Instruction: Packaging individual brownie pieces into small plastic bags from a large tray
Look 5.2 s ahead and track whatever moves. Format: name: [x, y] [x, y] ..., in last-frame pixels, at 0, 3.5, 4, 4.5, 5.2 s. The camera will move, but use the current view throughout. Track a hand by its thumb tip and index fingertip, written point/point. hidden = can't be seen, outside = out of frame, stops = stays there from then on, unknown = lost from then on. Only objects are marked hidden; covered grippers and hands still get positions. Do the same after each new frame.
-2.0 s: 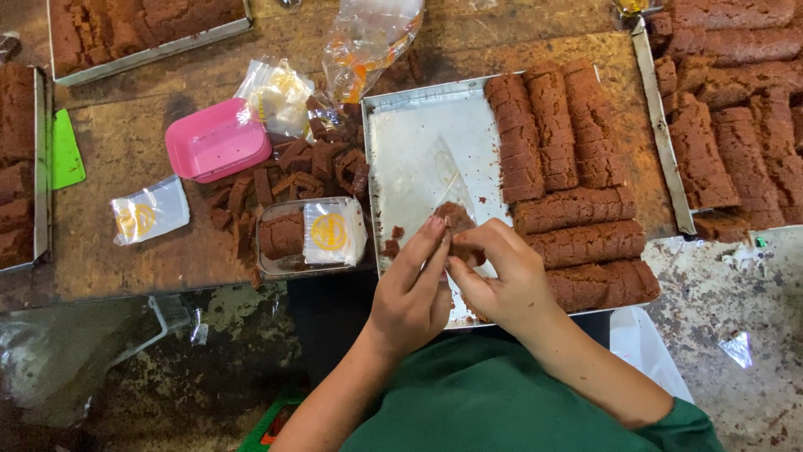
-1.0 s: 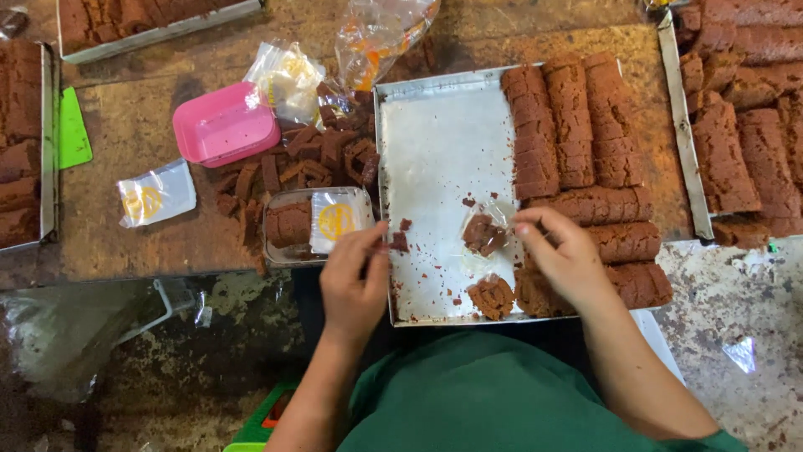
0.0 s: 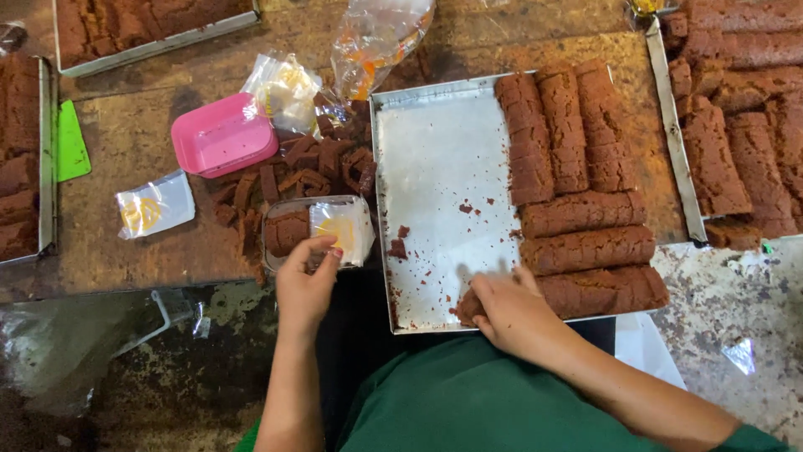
sliced brownie roll: [595, 290] [595, 290] [595, 290] [597, 270] [453, 266]
right hand: [471, 322]/[474, 291] [612, 251]/[649, 216] [629, 257]/[646, 250] [621, 279]/[650, 258] [493, 308]/[497, 269]

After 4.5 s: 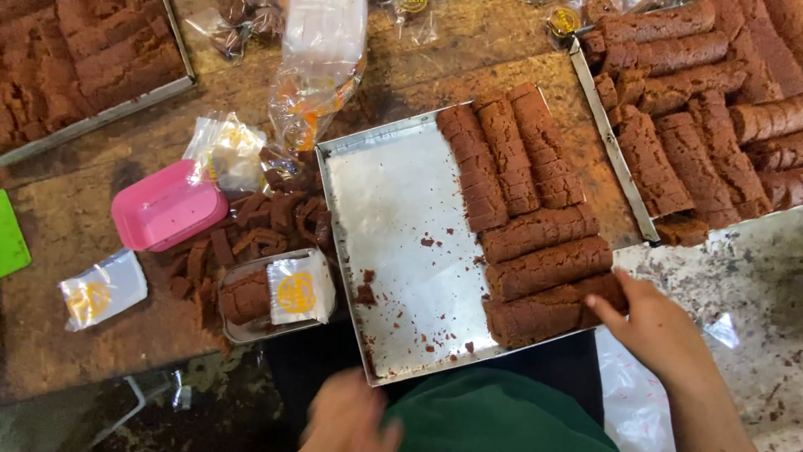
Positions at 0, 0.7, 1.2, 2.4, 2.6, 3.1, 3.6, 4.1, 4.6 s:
sliced brownie roll: [556, 310] [412, 336] [357, 367] stops
brownie slice: hidden hidden [499, 311] [437, 326] hidden hidden hidden hidden hidden
small clear plastic bag: hidden hidden [296, 295] [433, 315] hidden hidden hidden hidden hidden
brownie slice: hidden [393, 288] [393, 288] [393, 288] [393, 288] [411, 253] [379, 300] hidden hidden
small clear plastic bag: hidden hidden hidden hidden [295, 294] [291, 293] [355, 281] hidden hidden
spiral brownie slice: hidden [364, 277] [364, 277] [364, 277] [364, 277] [364, 277] [365, 273] [366, 270] [360, 299]
small clear plastic bag: hidden hidden hidden hidden hidden hidden hidden [293, 292] [326, 291]
left hand: [401, 434]/[407, 384] [379, 348]/[375, 322] [305, 303]/[302, 303] [397, 327]/[410, 312] [320, 309]/[314, 301] [311, 305]/[313, 301] [372, 319]/[377, 286] [323, 304]/[318, 305] [349, 319]/[348, 274]
right hand: [589, 298]/[614, 271] [471, 348]/[470, 304] [506, 312]/[494, 283] [427, 280]/[413, 249] [437, 267]/[415, 233] [411, 276]/[412, 232] [392, 318]/[376, 263] [367, 278]/[361, 246] [373, 310]/[370, 297]

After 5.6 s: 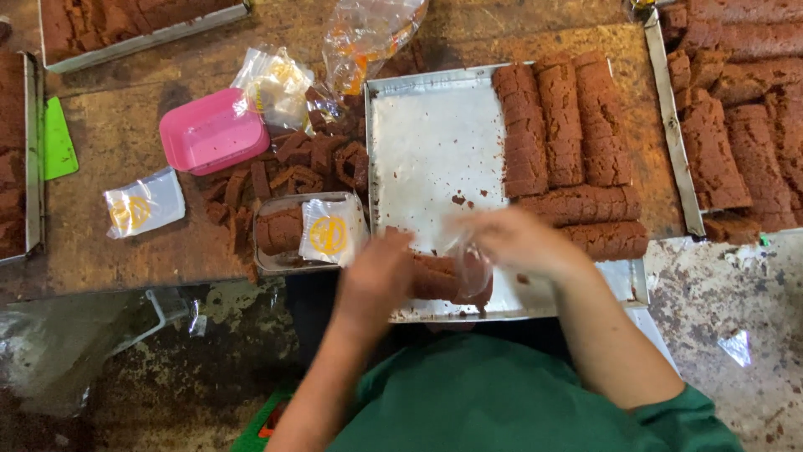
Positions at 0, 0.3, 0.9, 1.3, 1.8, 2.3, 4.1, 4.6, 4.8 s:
brownie slice: hidden hidden [455, 251] [471, 241] hidden hidden hidden hidden hidden
small clear plastic bag: hidden [329, 225] [432, 238] [478, 252] hidden hidden hidden hidden hidden
small clear plastic bag: hidden hidden hidden hidden [330, 223] [420, 252] hidden hidden hidden
brownie slice: hidden hidden hidden hidden hidden hidden hidden [458, 291] [479, 265]
left hand: [404, 251]/[414, 240] [348, 241]/[338, 243] [439, 266]/[445, 222] [465, 322]/[501, 300] [355, 244]/[340, 248] [425, 273]/[442, 233] unknown
right hand: [472, 220]/[458, 209] [508, 265]/[473, 226] [454, 275]/[453, 264] [478, 257]/[493, 201] [470, 267]/[454, 230] [464, 279]/[489, 249] [574, 219]/[615, 171] [475, 303]/[456, 274] [481, 275]/[485, 256]

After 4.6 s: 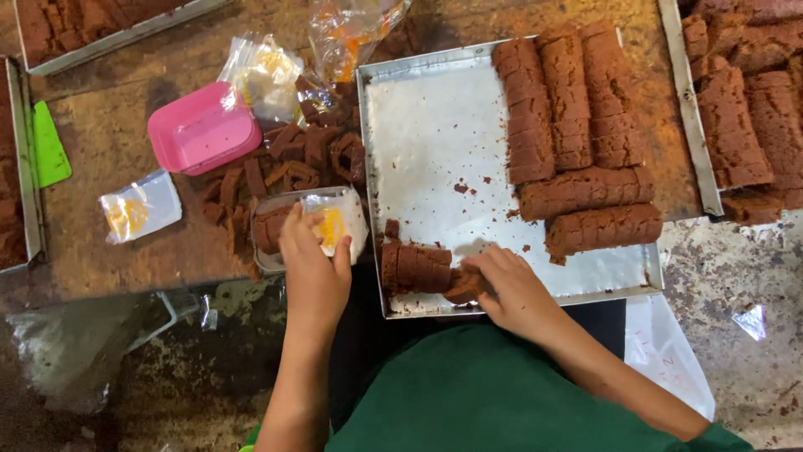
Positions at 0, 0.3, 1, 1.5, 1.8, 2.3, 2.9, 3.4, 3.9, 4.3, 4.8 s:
brownie slice: [467, 284] [488, 257] [495, 229] [425, 247] [417, 269] hidden hidden hidden hidden hidden hidden
small clear plastic bag: [330, 225] [327, 218] [317, 239] [395, 279] [403, 241] hidden hidden hidden hidden hidden hidden
brownie slice: hidden hidden hidden hidden hidden hidden [481, 235] [420, 254] [443, 257] [449, 254] [441, 251]
small clear plastic bag: hidden hidden hidden hidden hidden [328, 222] [366, 238] [429, 247] [434, 242] [439, 238] [438, 232]
left hand: [349, 239]/[328, 221] [353, 237]/[345, 236] [324, 252]/[322, 246] [394, 279]/[400, 253] [408, 275]/[412, 244] [361, 232]/[350, 228] [363, 241]/[371, 222] [422, 273]/[428, 223] [432, 265]/[433, 223] [439, 265]/[440, 221] [438, 269]/[446, 221]
right hand: [484, 295]/[465, 267] [490, 267]/[494, 247] [500, 236]/[510, 214] [426, 267]/[450, 231] [419, 291]/[405, 265] [554, 202]/[563, 162] [476, 261]/[490, 227] [447, 276]/[429, 243] [448, 274]/[433, 238] [455, 273]/[443, 251] [467, 274]/[451, 255]

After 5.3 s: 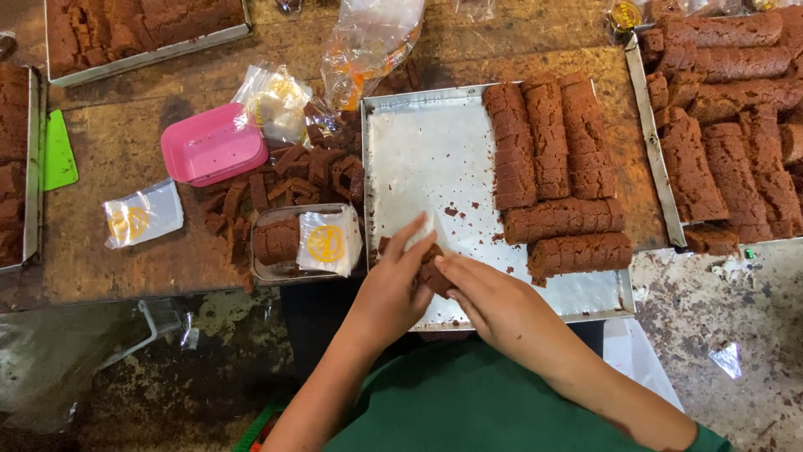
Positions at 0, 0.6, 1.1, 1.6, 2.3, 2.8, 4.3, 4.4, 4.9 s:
brownie slice: [435, 272] [446, 244] [448, 258] hidden hidden hidden hidden hidden hidden
small clear plastic bag: [428, 239] [435, 223] [453, 257] hidden hidden hidden hidden hidden hidden
brownie slice: hidden hidden hidden hidden [459, 239] [416, 269] hidden hidden hidden
small clear plastic bag: hidden hidden hidden [322, 232] [323, 232] [399, 249] hidden hidden hidden
small clear plastic bag: hidden hidden hidden hidden hidden hidden [410, 249] [420, 243] [442, 256]
left hand: [423, 272]/[430, 230] [443, 279]/[461, 251] [474, 317]/[485, 291] [338, 252]/[336, 249] [337, 241]/[334, 235] [402, 274]/[412, 244] [407, 264]/[419, 229] [416, 265]/[428, 227] [456, 308]/[465, 287]
right hand: [453, 299]/[435, 261] [452, 280]/[455, 270] [461, 269]/[450, 233] [409, 292]/[428, 260] [464, 263]/[479, 232] [416, 293]/[414, 237] [447, 276]/[453, 249] [436, 287]/[426, 266] [444, 269]/[445, 244]

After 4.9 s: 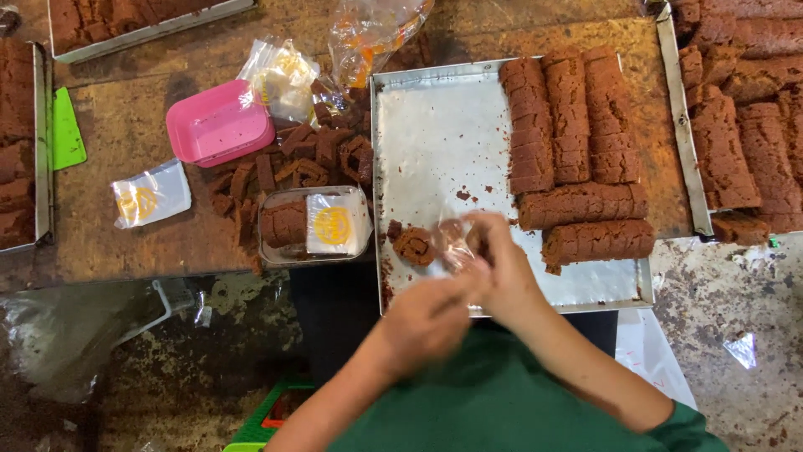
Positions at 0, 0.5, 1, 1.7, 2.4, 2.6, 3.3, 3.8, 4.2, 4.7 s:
sliced brownie roll: [598, 241] [598, 241] [598, 241] [598, 241] [598, 241] [598, 241] [446, 278] [431, 279] [414, 279] [414, 279]
spiral brownie slice: [415, 246] [415, 246] [426, 242] [456, 252] [479, 229] [527, 264] hidden hidden hidden hidden
small clear plastic bag: hidden [335, 217] [390, 238] [449, 246] [495, 243] [533, 271] hidden hidden hidden hidden
small clear plastic bag: hidden hidden hidden hidden hidden hidden [337, 218] [445, 236] [456, 245] hidden
left hand: [468, 299]/[479, 277] [355, 232]/[347, 237] [388, 257]/[398, 215] [477, 311]/[482, 290] [513, 330]/[523, 296] [446, 289]/[451, 279] [349, 232]/[344, 225] [433, 264]/[444, 228] [459, 289]/[483, 270] [346, 231]/[347, 234]
right hand: [457, 258]/[458, 233] [441, 233]/[442, 209] [428, 261]/[436, 228] [450, 279]/[461, 246] [489, 233]/[496, 212] [543, 269]/[533, 241] [479, 282]/[484, 241] [476, 269]/[496, 238] [482, 251]/[478, 196] [481, 270]/[472, 238]

